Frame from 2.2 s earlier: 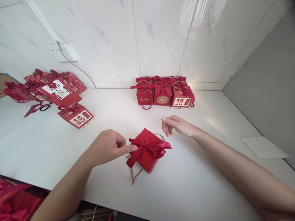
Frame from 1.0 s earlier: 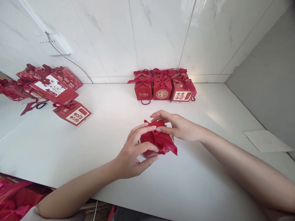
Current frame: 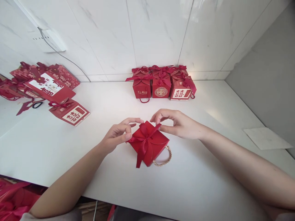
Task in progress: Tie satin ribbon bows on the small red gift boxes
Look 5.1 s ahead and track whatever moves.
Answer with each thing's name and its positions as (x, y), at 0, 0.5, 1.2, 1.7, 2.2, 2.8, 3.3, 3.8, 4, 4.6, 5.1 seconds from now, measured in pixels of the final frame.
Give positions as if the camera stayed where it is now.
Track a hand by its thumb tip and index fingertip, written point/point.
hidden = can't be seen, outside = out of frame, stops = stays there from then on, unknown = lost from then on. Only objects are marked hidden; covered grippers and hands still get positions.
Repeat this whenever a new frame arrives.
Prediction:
red gift box with gold rope handles: (149, 144) (145, 139) (145, 139) (146, 131) (146, 132) (147, 143) (147, 138) (153, 141) stops
red satin ribbon: (146, 139) (145, 132) (144, 132) (148, 124) (147, 125) (146, 134) (146, 134) (151, 136) stops
left hand: (133, 134)/(126, 143) (132, 125)/(131, 123) (129, 138)/(118, 149) (102, 119)/(105, 124) (134, 127)/(140, 120) (128, 130)/(124, 139) (129, 130)/(122, 141) (140, 137)/(134, 145) (142, 139)/(135, 146) (141, 138)/(132, 146) (139, 138)/(131, 146)
right hand: (159, 127)/(158, 127) (162, 129)/(165, 131) (159, 121)/(157, 124) unknown

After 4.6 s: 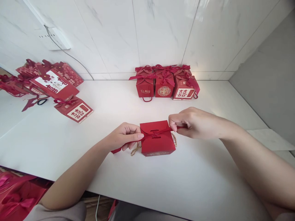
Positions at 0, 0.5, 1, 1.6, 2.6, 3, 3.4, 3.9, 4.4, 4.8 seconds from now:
red gift box with gold rope handles: (157, 139) (155, 138) (152, 131) (153, 132) (155, 133) (155, 131) (157, 133) (158, 136) (160, 133) (162, 133)
red satin ribbon: (155, 134) (154, 134) (149, 128) (152, 128) (156, 127) (155, 127) (156, 129) (159, 129) (160, 125) (161, 122)
left hand: (145, 135)/(135, 143) (142, 135)/(134, 143) (143, 131)/(137, 143) (143, 128)/(135, 141) (143, 125)/(137, 139) (141, 123)/(135, 136) (138, 135)/(137, 140) (146, 144)/(138, 145) (153, 125)/(155, 126) (155, 123)/(158, 123)
right hand: (179, 130)/(178, 133) (177, 133)/(179, 139) (165, 130)/(163, 122) (160, 121)/(167, 128) (163, 117)/(171, 132) (167, 128)/(172, 131) (173, 129)/(173, 134) (170, 128)/(171, 134) (176, 125)/(174, 128) (169, 124)/(159, 123)

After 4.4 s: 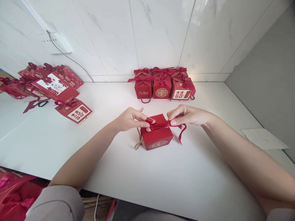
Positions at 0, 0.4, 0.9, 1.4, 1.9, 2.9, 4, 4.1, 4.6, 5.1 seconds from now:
left hand: (150, 125)/(152, 127) (152, 123)/(155, 123) (143, 131)/(141, 135) (133, 139)/(129, 137) (143, 129)/(141, 132) (149, 126)/(153, 123) (156, 128)/(159, 129) (156, 128)/(158, 129) (158, 125)/(157, 132) (155, 124)/(155, 127)
right hand: (172, 125)/(170, 128) (164, 125)/(156, 123) (171, 123)/(171, 129) (168, 126)/(173, 130) (167, 125)/(172, 129) (171, 126)/(168, 129) (164, 127)/(153, 125) (161, 127)/(151, 127) (158, 128)/(158, 121) (157, 125)/(159, 124)

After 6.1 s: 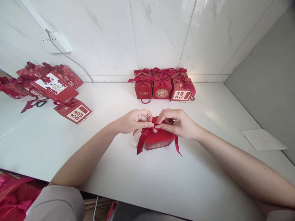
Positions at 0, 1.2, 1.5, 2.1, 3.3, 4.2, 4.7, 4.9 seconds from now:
left hand: (154, 125)/(149, 125) (154, 128)/(154, 124) (152, 129)/(156, 127) (150, 125)/(154, 126) (151, 122)/(149, 128) (142, 125)/(140, 128) (146, 134)/(153, 133) (147, 131)/(146, 130)
right hand: (157, 127)/(159, 127) (162, 128)/(156, 132) (162, 127)/(156, 132) (158, 119)/(157, 122) (157, 125)/(159, 126) (169, 122)/(170, 124) (166, 116)/(159, 116) (165, 122)/(162, 121)

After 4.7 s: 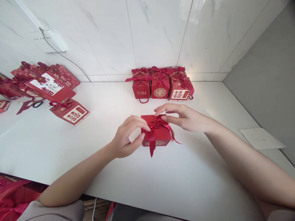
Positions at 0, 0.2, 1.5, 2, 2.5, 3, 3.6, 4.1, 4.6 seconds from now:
red gift box with gold rope handles: (156, 131) (156, 131) (157, 132) (156, 133) (153, 135) (150, 136) (149, 136) (149, 135) (149, 132)
red satin ribbon: (155, 125) (155, 126) (154, 130) (154, 130) (152, 131) (150, 131) (149, 131) (149, 129) (149, 126)
left hand: (144, 136)/(151, 135) (145, 132)/(144, 131) (146, 129)/(147, 130) (148, 133)/(147, 132) (148, 129)/(142, 137) (146, 126)/(143, 137) (142, 125)/(136, 134) (143, 126)/(137, 133) (142, 122)/(136, 130)
right hand: (164, 117)/(157, 117) (163, 123)/(160, 122) (159, 127)/(167, 131) (159, 126)/(165, 132) (158, 128)/(165, 133) (157, 127)/(164, 133) (157, 128)/(163, 133) (157, 125)/(165, 131) (159, 122)/(166, 128)

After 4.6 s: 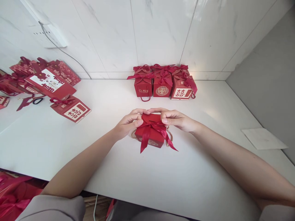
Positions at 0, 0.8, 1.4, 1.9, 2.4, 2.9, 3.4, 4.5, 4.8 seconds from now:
left hand: (144, 120)/(137, 128) (139, 127)/(138, 125) (136, 119)/(138, 116) (135, 126)/(140, 125) (140, 116)/(139, 126) (142, 119)/(140, 129) (143, 116)/(145, 125) (146, 120)/(138, 130) (146, 119)/(138, 130)
right hand: (162, 120)/(168, 127) (162, 115)/(163, 125) (159, 122)/(164, 129) (159, 121)/(163, 128) (158, 120)/(162, 129) (154, 127)/(159, 125) (158, 124)/(171, 131) (167, 135)/(180, 140) (181, 144)/(187, 145)

